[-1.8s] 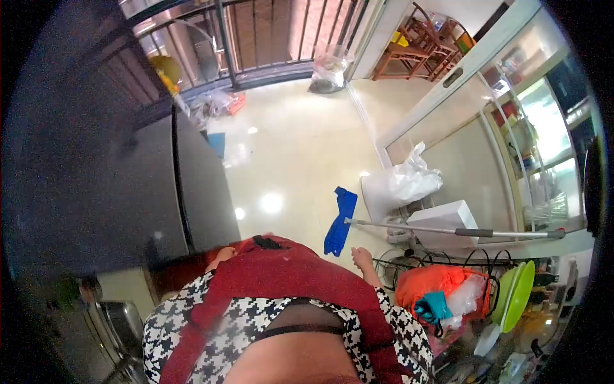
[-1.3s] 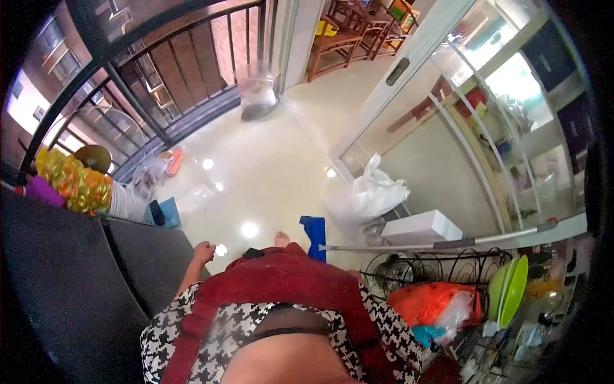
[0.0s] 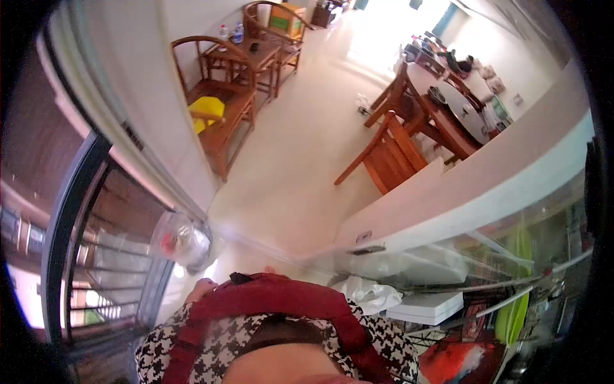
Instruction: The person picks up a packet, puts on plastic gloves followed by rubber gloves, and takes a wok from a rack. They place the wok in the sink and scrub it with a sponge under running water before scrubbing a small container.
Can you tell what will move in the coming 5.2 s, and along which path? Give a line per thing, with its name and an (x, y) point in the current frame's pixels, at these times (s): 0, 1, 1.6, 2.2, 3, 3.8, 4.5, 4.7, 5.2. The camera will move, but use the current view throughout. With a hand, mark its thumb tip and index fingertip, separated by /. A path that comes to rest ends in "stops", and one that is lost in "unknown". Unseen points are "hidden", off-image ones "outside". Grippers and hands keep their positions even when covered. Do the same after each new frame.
small blue and yellow packet: hidden (491, 127) (491, 127) (504, 139) hidden (389, 181) (341, 144) (360, 159) (406, 198)
left hand: (216, 285)/(213, 286) (274, 149)/(272, 152) (343, 110)/(341, 111) (371, 106)/(369, 107) (409, 103)/(409, 107) (429, 137)/(428, 143) (387, 103)/(389, 105) (412, 127)/(409, 133) (462, 158)/(465, 156)
right hand: (326, 286)/(328, 291) (349, 184)/(350, 191) (431, 147)/(431, 151) (509, 91)/(511, 94) (515, 82)/(520, 79) (428, 140)/(429, 144) (372, 117)/(373, 113) (399, 126)/(398, 124) (444, 159)/(441, 160)

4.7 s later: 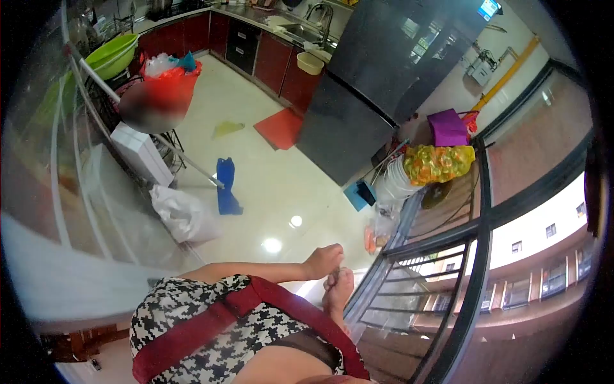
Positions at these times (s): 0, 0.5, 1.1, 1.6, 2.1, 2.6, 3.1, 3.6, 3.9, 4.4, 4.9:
small blue and yellow packet: (335, 281) (326, 234) (334, 193) (328, 169) (355, 244) (362, 325) (334, 348) (316, 381) hidden hidden hidden
clear plastic gloves: hidden hidden hidden hidden hidden hidden (370, 356) (363, 331) (340, 318) (346, 318) (309, 294)
left hand: (342, 260)/(341, 259) (329, 210)/(325, 208) (350, 163)/(345, 164) (347, 141)/(344, 145) (381, 222)/(378, 220) (397, 323)/(393, 322) (365, 360)/(364, 359) (361, 333)/(371, 327) (343, 318)/(339, 318) (347, 318)/(350, 318) (306, 291)/(304, 288)
right hand: (343, 270)/(339, 272) (334, 224)/(333, 226) (352, 177)/(356, 178) (336, 220)/(340, 217) (374, 228)/(375, 231) (397, 358)/(393, 356) (364, 371)/(362, 368) (329, 383)/outside outside/(327, 383) (336, 349)/(336, 349) (308, 296)/(310, 289)

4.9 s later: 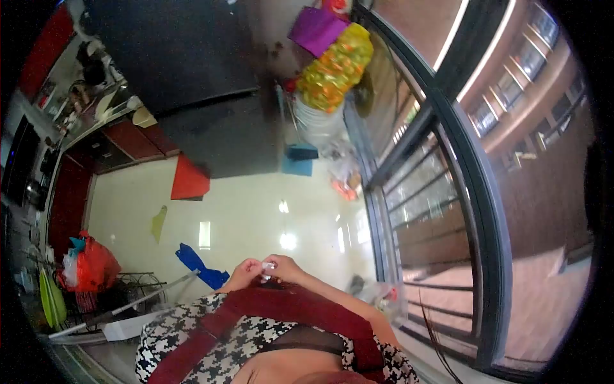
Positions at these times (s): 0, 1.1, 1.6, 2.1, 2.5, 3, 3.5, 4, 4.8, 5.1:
clear plastic gloves: (267, 269) (158, 213) (152, 192) (123, 186) (114, 182) (114, 165) (108, 163) (96, 170) (104, 164) (104, 162)
left hand: (261, 268)/(260, 266) (157, 212)/(161, 214) (146, 190)/(146, 189) (122, 187)/(125, 188) (115, 181)/(114, 182) (109, 163)/(111, 164) (104, 165)/(106, 168) (92, 171)/(93, 172) (99, 162)/(100, 163) (101, 163)/(101, 165)
right hand: (264, 272)/(264, 264) (158, 209)/(151, 208) (154, 191)/(153, 192) (123, 186)/(125, 182) (115, 177)/(116, 177) (115, 164)/(117, 166) (107, 160)/(108, 163) (98, 168)/(98, 169) (107, 163)/(110, 165) (107, 157)/(107, 160)

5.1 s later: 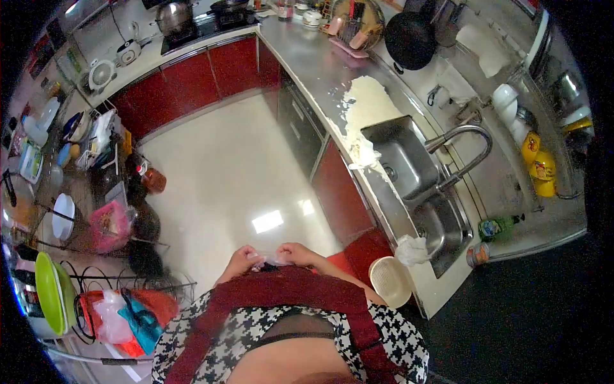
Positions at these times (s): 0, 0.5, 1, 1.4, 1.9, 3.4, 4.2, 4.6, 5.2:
clear plastic gloves: (270, 259) (277, 248) (277, 237) (278, 223) (281, 215) (285, 244) (351, 242) (361, 249) (417, 278)
left hand: (261, 256)/(257, 257) (258, 255)/(261, 244) (253, 246)/(255, 233) (250, 229)/(250, 230) (256, 230)/(254, 229) (264, 236)/(263, 238) (283, 215)/(283, 212) (360, 249)/(366, 227) (408, 261)/(414, 251)
right hand: (282, 257)/(277, 254) (290, 232)/(286, 235) (297, 213)/(296, 220) (313, 201)/(305, 203) (284, 220)/(282, 219) (301, 240)/(302, 241) (363, 237)/(362, 237) (361, 248)/(362, 244) (424, 306)/(423, 296)

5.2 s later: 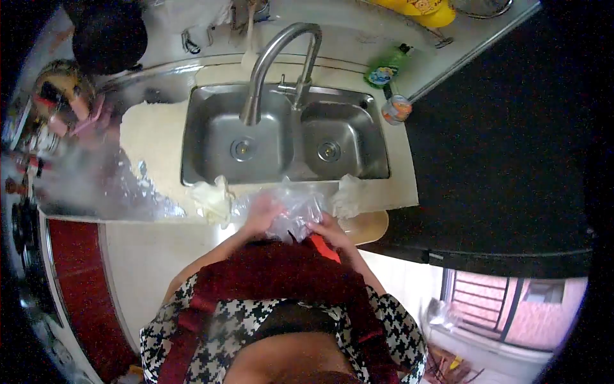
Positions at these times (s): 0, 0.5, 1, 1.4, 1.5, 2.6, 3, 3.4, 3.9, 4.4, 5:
clear plastic gloves: (291, 211) (294, 235) (302, 247) (293, 235) (291, 231) (304, 200) (307, 189) (311, 174) (319, 176) (320, 182) (305, 181)
left hand: (278, 207)/(276, 197) (280, 230)/(278, 216) (294, 253)/(296, 247) (288, 232)/(286, 230) (281, 226)/(280, 224) (298, 220)/(299, 215) (299, 211)/(294, 210) (305, 201)/(303, 200) (306, 203)/(305, 199) (303, 198)/(300, 198) (303, 201)/(303, 192)
right hand: (309, 222)/(304, 216) (326, 245)/(323, 244) (313, 241)/(318, 241) (299, 238)/(305, 242) (298, 238)/(306, 241) (299, 216)/(298, 212) (308, 197)/(310, 189) (303, 188)/(308, 171) (315, 179)/(321, 170) (314, 184)/(321, 171) (298, 184)/(309, 166)

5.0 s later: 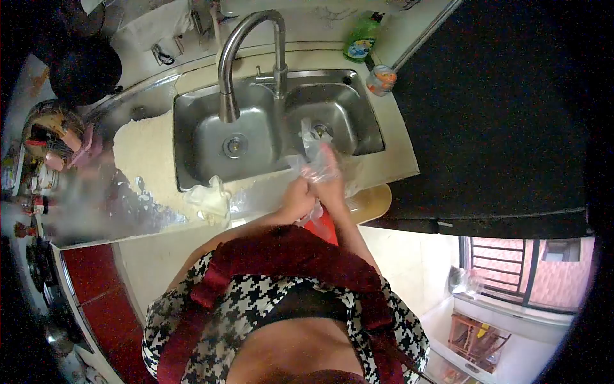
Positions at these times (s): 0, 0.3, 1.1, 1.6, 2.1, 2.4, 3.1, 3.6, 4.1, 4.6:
clear plastic gloves: (318, 162) (319, 166) (326, 176) (372, 203) (378, 205) (368, 205) (357, 202) (298, 215) (292, 218) (291, 212)
left hand: (315, 186)/(313, 175) (315, 185)/(311, 170) (290, 161)/(293, 163) (360, 225)/(358, 213) (360, 238)/(367, 232) (360, 240)/(363, 236) (348, 234)/(345, 228) (278, 208)/(277, 202) (258, 225)/(258, 223) (251, 222)/(254, 217)
right hand: (311, 167)/(323, 145) (311, 171)/(319, 147) (361, 163)/(324, 152) (394, 202)/(375, 188) (398, 207)/(388, 194) (396, 206)/(377, 187) (360, 191)/(359, 188) (292, 212)/(292, 204) (288, 220)/(291, 223) (297, 206)/(294, 207)

